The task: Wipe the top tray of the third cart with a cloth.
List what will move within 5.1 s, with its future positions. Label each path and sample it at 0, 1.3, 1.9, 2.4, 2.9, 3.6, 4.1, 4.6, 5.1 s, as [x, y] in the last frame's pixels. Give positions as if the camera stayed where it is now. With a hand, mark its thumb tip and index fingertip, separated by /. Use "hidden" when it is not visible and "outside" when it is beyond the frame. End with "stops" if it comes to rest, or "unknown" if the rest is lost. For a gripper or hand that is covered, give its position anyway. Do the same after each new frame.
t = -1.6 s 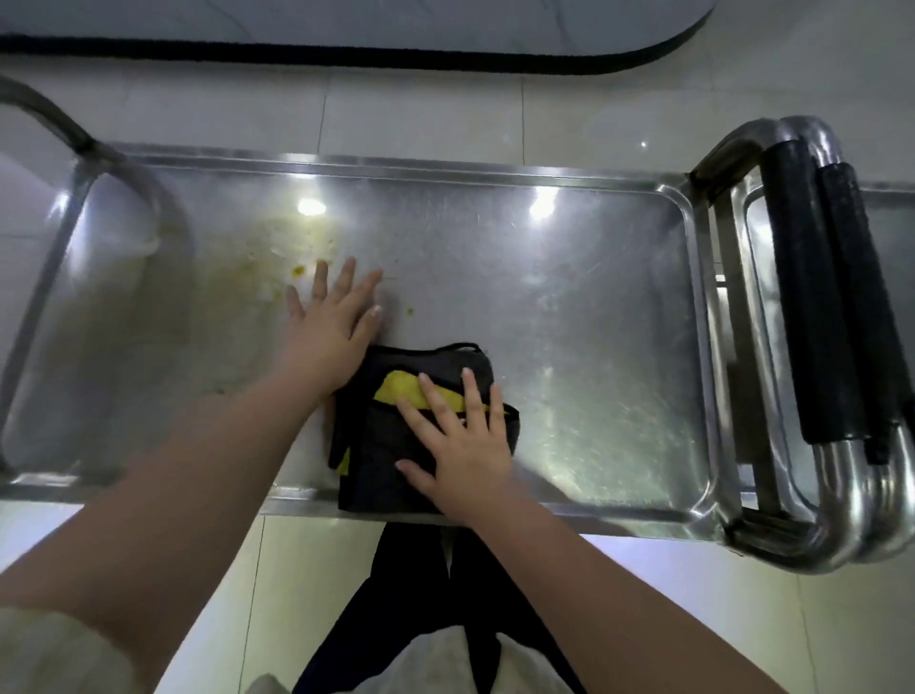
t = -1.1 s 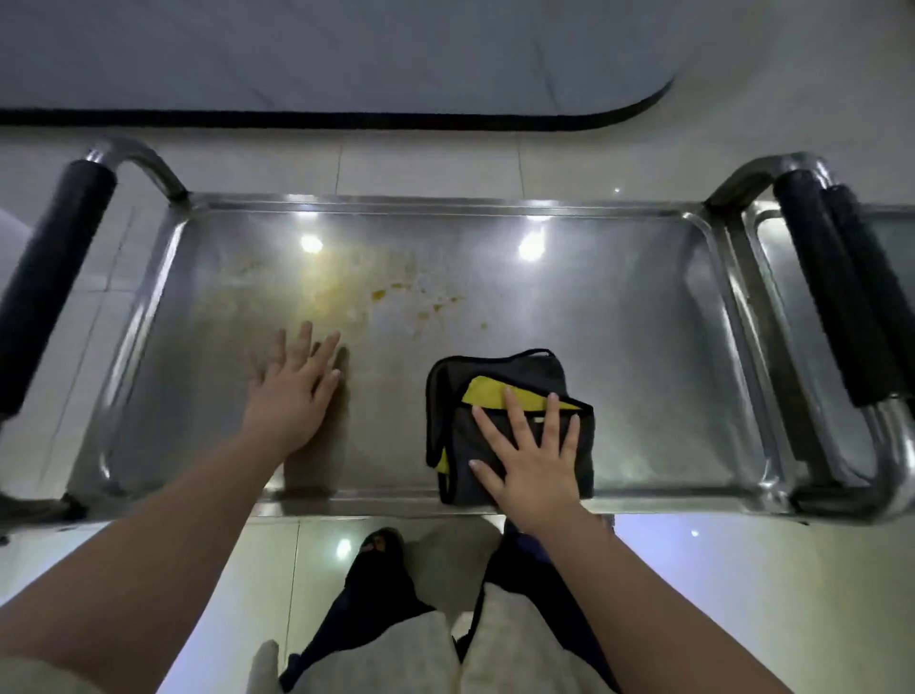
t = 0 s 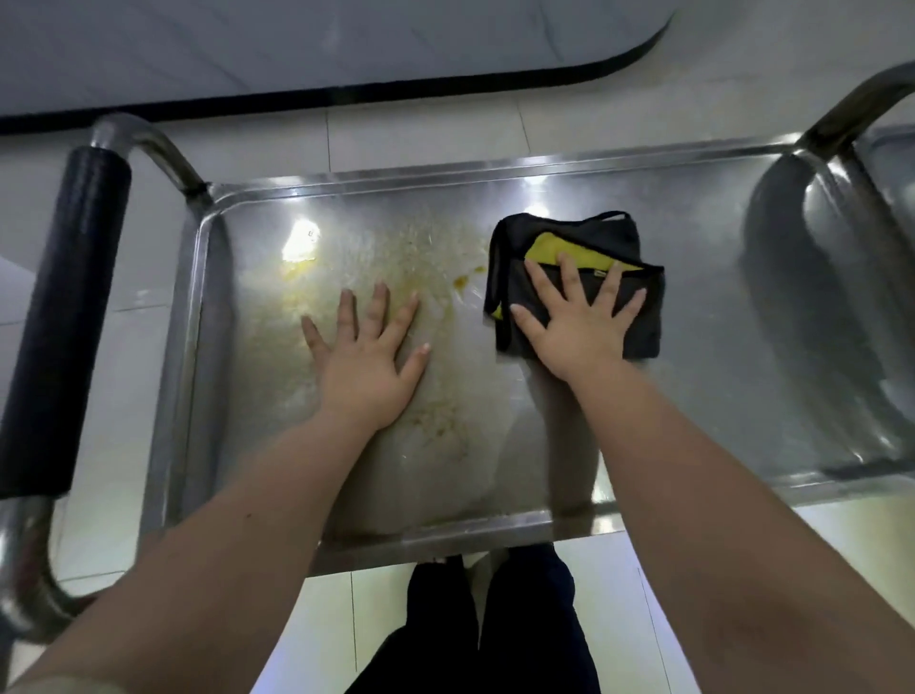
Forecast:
dark grey and yellow cloth: [575, 286] [531, 417] [512, 269] [513, 314] [502, 223] [628, 209] [592, 225] [491, 299] [614, 320]
right hand: [514, 303]/[532, 258] [490, 451]/[496, 396] [470, 295]/[482, 252] [474, 336]/[482, 287] [458, 244]/[473, 202] [581, 218]/[607, 191] [557, 248]/[573, 207] [446, 328]/[458, 282] [569, 345]/[584, 297]

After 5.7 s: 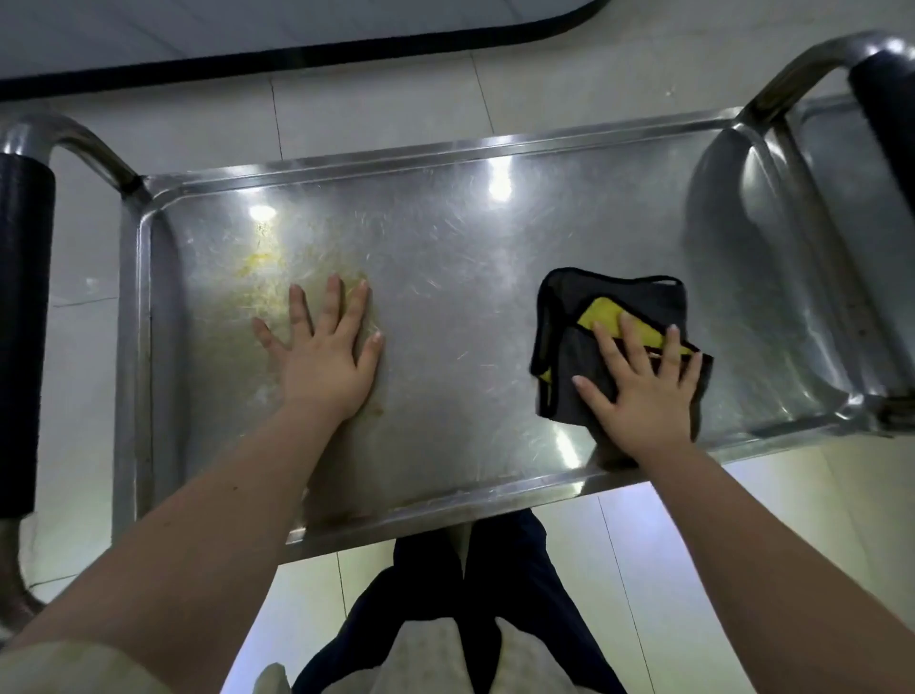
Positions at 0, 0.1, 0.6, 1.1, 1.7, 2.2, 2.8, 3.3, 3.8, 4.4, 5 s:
dark grey and yellow cloth: [619, 351] [567, 368] [613, 387] [453, 437] [501, 443] [455, 447] [353, 292] [368, 416] [338, 287] [330, 258] [352, 433]
left hand: [374, 332]/[358, 285] [373, 331]/[357, 284] [377, 333]/[361, 287] [372, 340]/[356, 293] [374, 349]/[357, 303] [255, 394]/[239, 348] [247, 400]/[230, 352] [247, 402]/[230, 352] [249, 400]/[232, 352] [246, 400]/[230, 353] [232, 397]/[224, 348]
right hand: [581, 377]/[603, 323] [519, 399]/[540, 343] [583, 424]/[590, 365] [411, 481]/[419, 410] [465, 488]/[471, 418] [418, 492]/[428, 422] [307, 330]/[321, 274] [330, 457]/[334, 396] [296, 332]/[311, 279] [291, 289]/[305, 241] [314, 471]/[319, 416]

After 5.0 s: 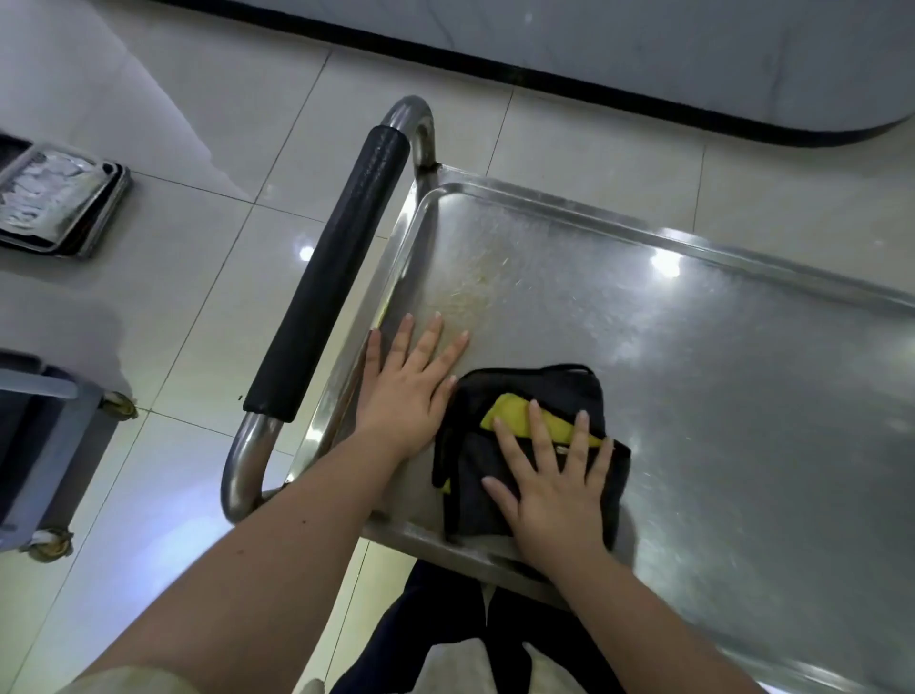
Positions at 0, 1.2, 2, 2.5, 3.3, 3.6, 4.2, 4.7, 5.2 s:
dark grey and yellow cloth: [529, 455] [518, 476] [448, 454] [476, 288] [444, 402] [455, 343] [574, 245] [486, 293] [458, 363]
left hand: [448, 371]/[458, 327] [575, 510]/[581, 449] [515, 502]/[511, 423] [535, 326]/[530, 264] [508, 447]/[499, 379] [514, 385]/[507, 319] [626, 284]/[623, 227] [539, 338]/[536, 277] [518, 409]/[511, 346]
right hand: [486, 472]/[501, 423] [608, 490]/[624, 444] [566, 419]/[594, 374] [557, 412]/[584, 368] [604, 374]/[629, 332] [627, 360]/[660, 319] [626, 361]/[660, 318] [627, 360]/[663, 318] [697, 397]/[721, 350]

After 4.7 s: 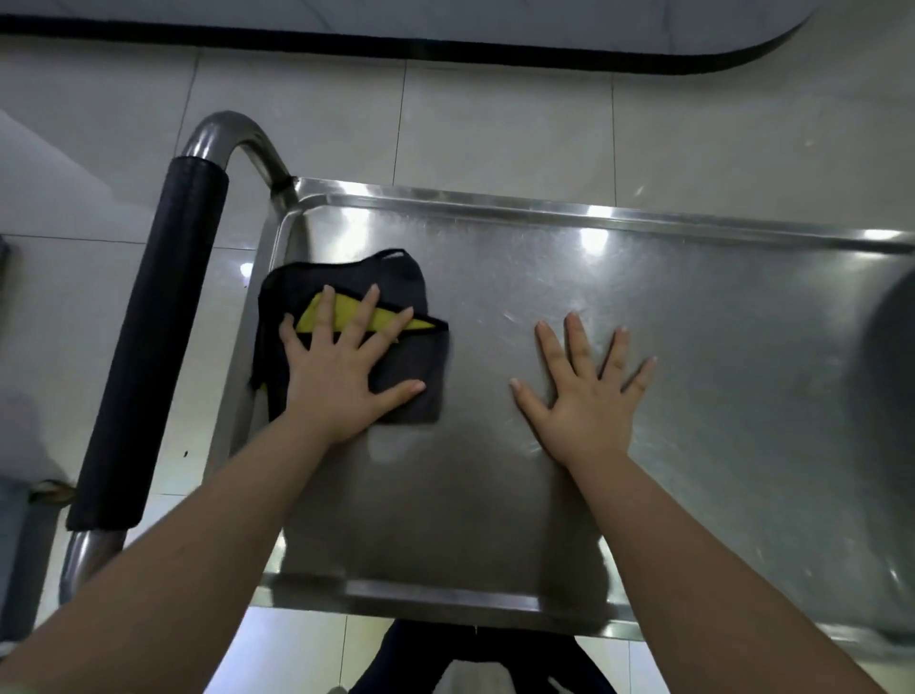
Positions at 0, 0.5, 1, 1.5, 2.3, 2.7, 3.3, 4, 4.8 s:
dark grey and yellow cloth: [350, 341] [334, 426] [536, 272] [353, 249] [647, 290] [454, 266] [486, 350] [557, 402] [531, 459]
left hand: [418, 378]/[406, 308] [410, 460]/[394, 388] [607, 305]/[587, 241] [425, 271]/[393, 219] [723, 333]/[702, 266] [524, 300]/[497, 239] [547, 391]/[530, 319] [619, 453]/[603, 377] [600, 525]/[584, 442]
right hand: [517, 378]/[549, 322] [593, 404]/[614, 345] [592, 405]/[617, 350] [594, 404]/[621, 347] [671, 422]/[704, 369] [673, 421]/[709, 364] [677, 422]/[709, 365] [649, 469]/[662, 418] [643, 468]/[664, 419]

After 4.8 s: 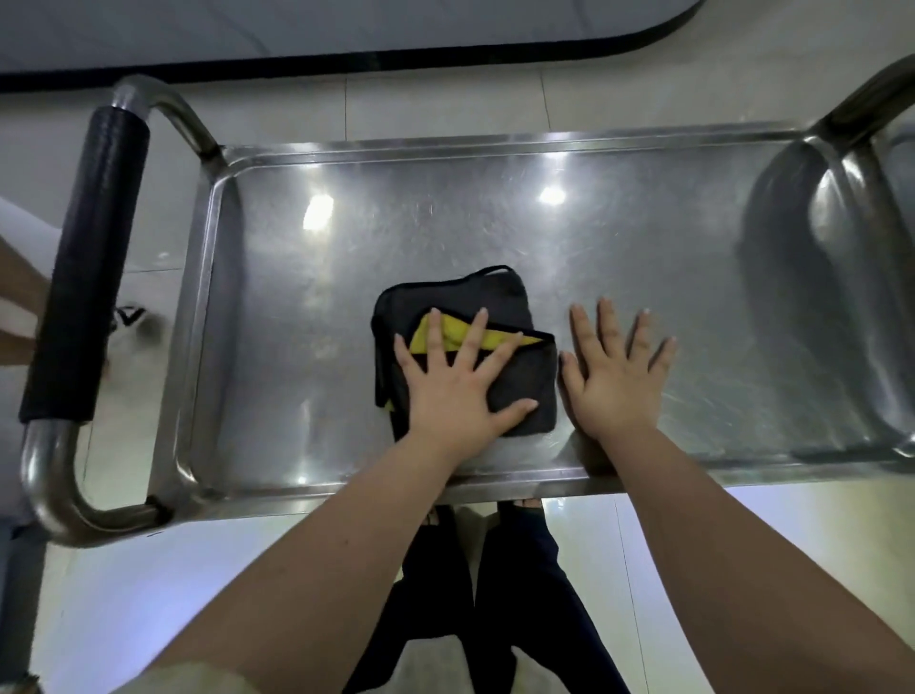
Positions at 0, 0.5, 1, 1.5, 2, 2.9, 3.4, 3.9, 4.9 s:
dark grey and yellow cloth: [463, 353] [255, 369] [269, 397] [322, 430] [442, 427] [454, 419] [351, 427] [431, 416] [578, 424]
left hand: [530, 399]/[510, 334] [321, 399]/[305, 339] [345, 422]/[321, 362] [386, 465]/[359, 393] [515, 472]/[488, 396] [526, 461]/[496, 390] [431, 452]/[386, 384] [505, 449]/[469, 380] [565, 437]/[553, 386]
right hand: [568, 351]/[581, 306] [561, 358]/[579, 315] [550, 409]/[564, 360] [552, 406]/[562, 355] [550, 411]/[562, 361] [625, 404]/[631, 354] [648, 411]/[658, 362] [655, 407]/[665, 359] [651, 413]/[658, 395]

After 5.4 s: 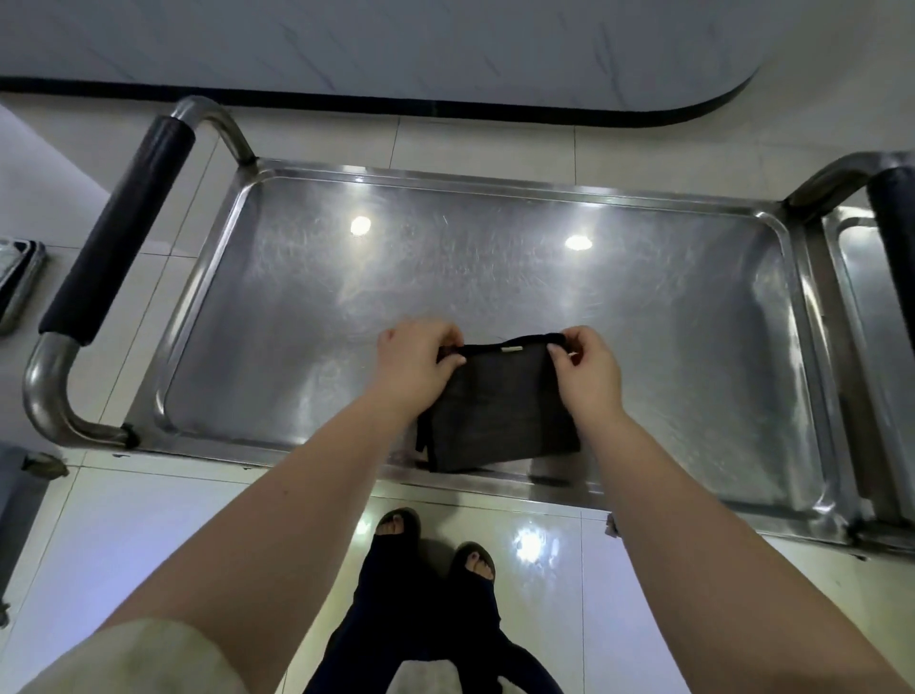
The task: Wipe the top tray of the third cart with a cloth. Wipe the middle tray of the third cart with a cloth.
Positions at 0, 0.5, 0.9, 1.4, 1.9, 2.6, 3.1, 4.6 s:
dark grey and yellow cloth: [500, 403] [490, 395] [496, 350] [384, 67] [425, 372] [489, 663] [559, 454] [646, 469]
left hand: [463, 351]/[461, 340] [478, 456]/[475, 435] [447, 318]/[444, 304] outside [327, 231]/[257, 223] [448, 639]/[442, 599] [524, 455]/[516, 440] [497, 403]/[499, 379]
right hand: [551, 346]/[553, 339] [549, 450]/[537, 432] [556, 306]/[536, 304] outside [593, 278]/[628, 259] [554, 664]/[556, 658] [586, 465]/[590, 450] [609, 463]/[638, 434]

